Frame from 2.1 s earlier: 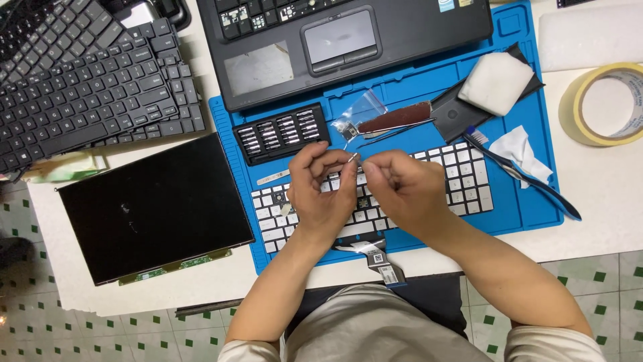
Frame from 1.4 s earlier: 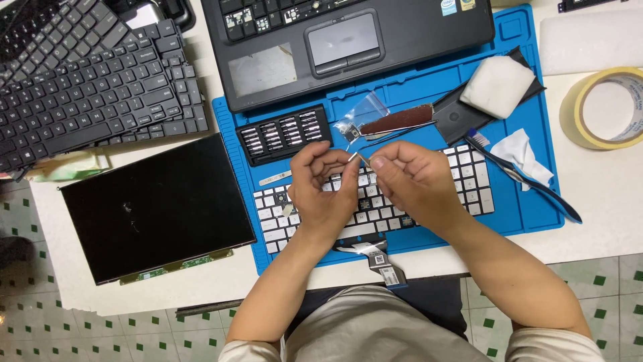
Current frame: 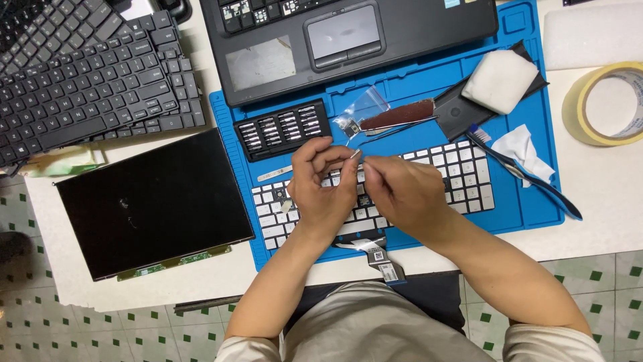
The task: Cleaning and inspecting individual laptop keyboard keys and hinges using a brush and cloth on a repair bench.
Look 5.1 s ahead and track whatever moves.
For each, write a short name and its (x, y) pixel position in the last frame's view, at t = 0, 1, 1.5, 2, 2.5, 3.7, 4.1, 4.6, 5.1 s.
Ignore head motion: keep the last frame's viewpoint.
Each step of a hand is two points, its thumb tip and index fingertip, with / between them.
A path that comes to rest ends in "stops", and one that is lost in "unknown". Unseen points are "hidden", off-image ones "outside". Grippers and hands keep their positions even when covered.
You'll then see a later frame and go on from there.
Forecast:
blue and black toothbrush: (524, 175) (524, 175) (524, 175) (504, 180) (461, 210) (549, 172) stops
silver keycap: (356, 154) (362, 155) (383, 168) (390, 179) (409, 186) (445, 203) (442, 208) (442, 221) (447, 221)
small metal blade: (362, 161) hidden hidden (530, 127) stops
left hand: (356, 156)/(328, 142) (362, 158)/(357, 157) (383, 172)/(382, 163) (383, 177)/(368, 162) (400, 181)/(387, 171) (436, 202)/(439, 184) (438, 221)/(445, 206) (435, 232)/(440, 224) (445, 230)/(445, 222)
right hand: (367, 168)/(364, 166) (546, 101)/(534, 110) (540, 124)/(553, 117) (507, 158)/(506, 159) (462, 193)/(452, 191) (447, 206)/(447, 196) (455, 214)/(447, 214) (448, 226)/(442, 224) (446, 225)/(452, 222)

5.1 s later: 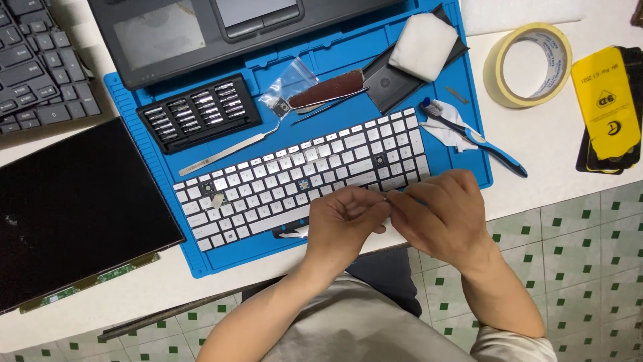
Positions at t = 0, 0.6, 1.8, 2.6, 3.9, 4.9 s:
silver keycap: (387, 198) (381, 162) (381, 160) (384, 163) (387, 166) (383, 159)
left hand: (386, 208)/(386, 199) (357, 194)/(377, 177) (356, 192)/(375, 167) (354, 182)/(371, 157) (382, 163)/(381, 161) (366, 177)/(380, 166)
right hand: (387, 202)/(392, 198) (394, 162)/(395, 161) (396, 158)/(389, 163) (407, 164)/(401, 158) (408, 174)/(391, 171) (409, 168)/(386, 165)

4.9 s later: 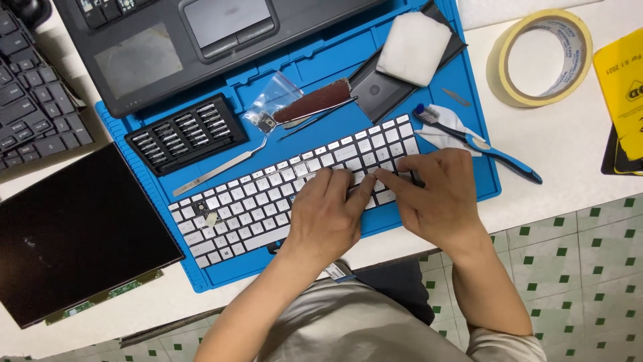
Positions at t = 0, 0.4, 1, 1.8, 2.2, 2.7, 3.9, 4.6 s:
blue and black toothbrush: (479, 145) (479, 145) (479, 145) (479, 145) (479, 145) (492, 149) (446, 202) (402, 256)
silver keycap: (374, 172) (369, 170) (366, 174) (377, 185) (377, 185) hidden hidden hidden
left hand: (356, 192)/(371, 178) (351, 190)/(370, 178) (336, 190)/(357, 178) (223, 268)/(234, 257) (219, 271)/(234, 263) (220, 271)/(234, 262) (222, 273)/(234, 264) (214, 278)/(231, 274)
right hand: (400, 181)/(376, 178) (396, 180)/(369, 175) (399, 178)/(380, 179) (389, 189)/(370, 180) (421, 191)/(407, 175) (504, 148)/(505, 145) (454, 203)/(460, 219) (415, 232)/(417, 228)

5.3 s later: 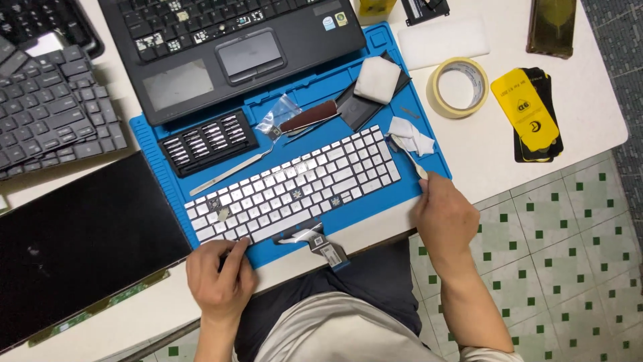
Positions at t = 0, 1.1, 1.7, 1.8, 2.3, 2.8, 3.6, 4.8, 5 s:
blue and black toothbrush: (421, 172) (454, 135) (454, 135) (454, 135) (454, 135) (454, 135) (454, 135) (378, 188) (362, 181)
silver keycap: hidden (388, 164) hidden hidden hidden (407, 158) (354, 188) (316, 164) (313, 166)
left hand: (233, 245)/(247, 241) (233, 236)/(246, 233) (232, 237)/(247, 233) (233, 237)/(248, 233) (234, 237)/(249, 233) (260, 242)/(269, 229) (352, 195)/(357, 177) (316, 169)/(318, 158) (317, 169)/(320, 157)
right hand: (428, 177)/(428, 194) (382, 169)/(377, 162) (396, 167)/(387, 170) (394, 166)/(388, 167) (396, 163)/(387, 167) (407, 157)/(414, 157) (360, 186)/(374, 163) (374, 195)/(387, 189) (360, 186)/(372, 189)

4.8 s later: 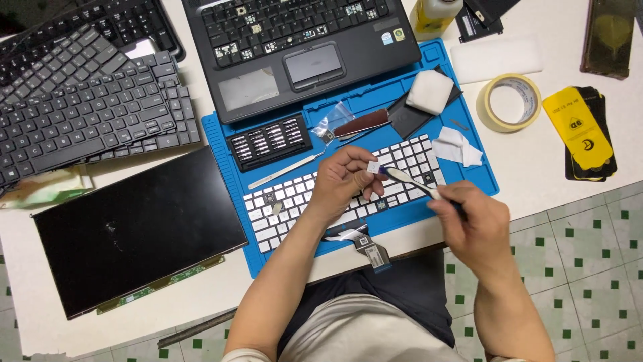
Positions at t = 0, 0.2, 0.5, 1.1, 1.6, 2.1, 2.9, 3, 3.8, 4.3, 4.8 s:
blue and black toothbrush: (434, 193) (419, 185) (420, 183) (422, 184) (418, 187) (419, 182) (406, 187) (418, 180) (490, 137) (472, 103) (472, 103)
silver keycap: (373, 167) (370, 169) (371, 167) (370, 172) (370, 173) (369, 171) (364, 162) (369, 160) (355, 148) (363, 154) (363, 153)
left hand: (374, 172)/(374, 162) (374, 172)/(377, 161) (373, 169)/(376, 162) (372, 174)/(376, 166) (371, 175)/(375, 167) (369, 174)/(373, 165) (368, 162)/(368, 160) (371, 162)/(369, 159) (354, 150)/(357, 143) (367, 160)/(367, 151) (365, 158)/(366, 149)
right hand: (428, 200)/(440, 196) (413, 191)/(425, 194) (416, 189)/(428, 201) (417, 189)/(428, 199) (416, 192)/(426, 202) (418, 185)/(423, 196) (405, 189)/(409, 197) (418, 183)/(423, 189) (492, 140)/(497, 132) (460, 124)/(463, 126) (462, 120)/(465, 122)

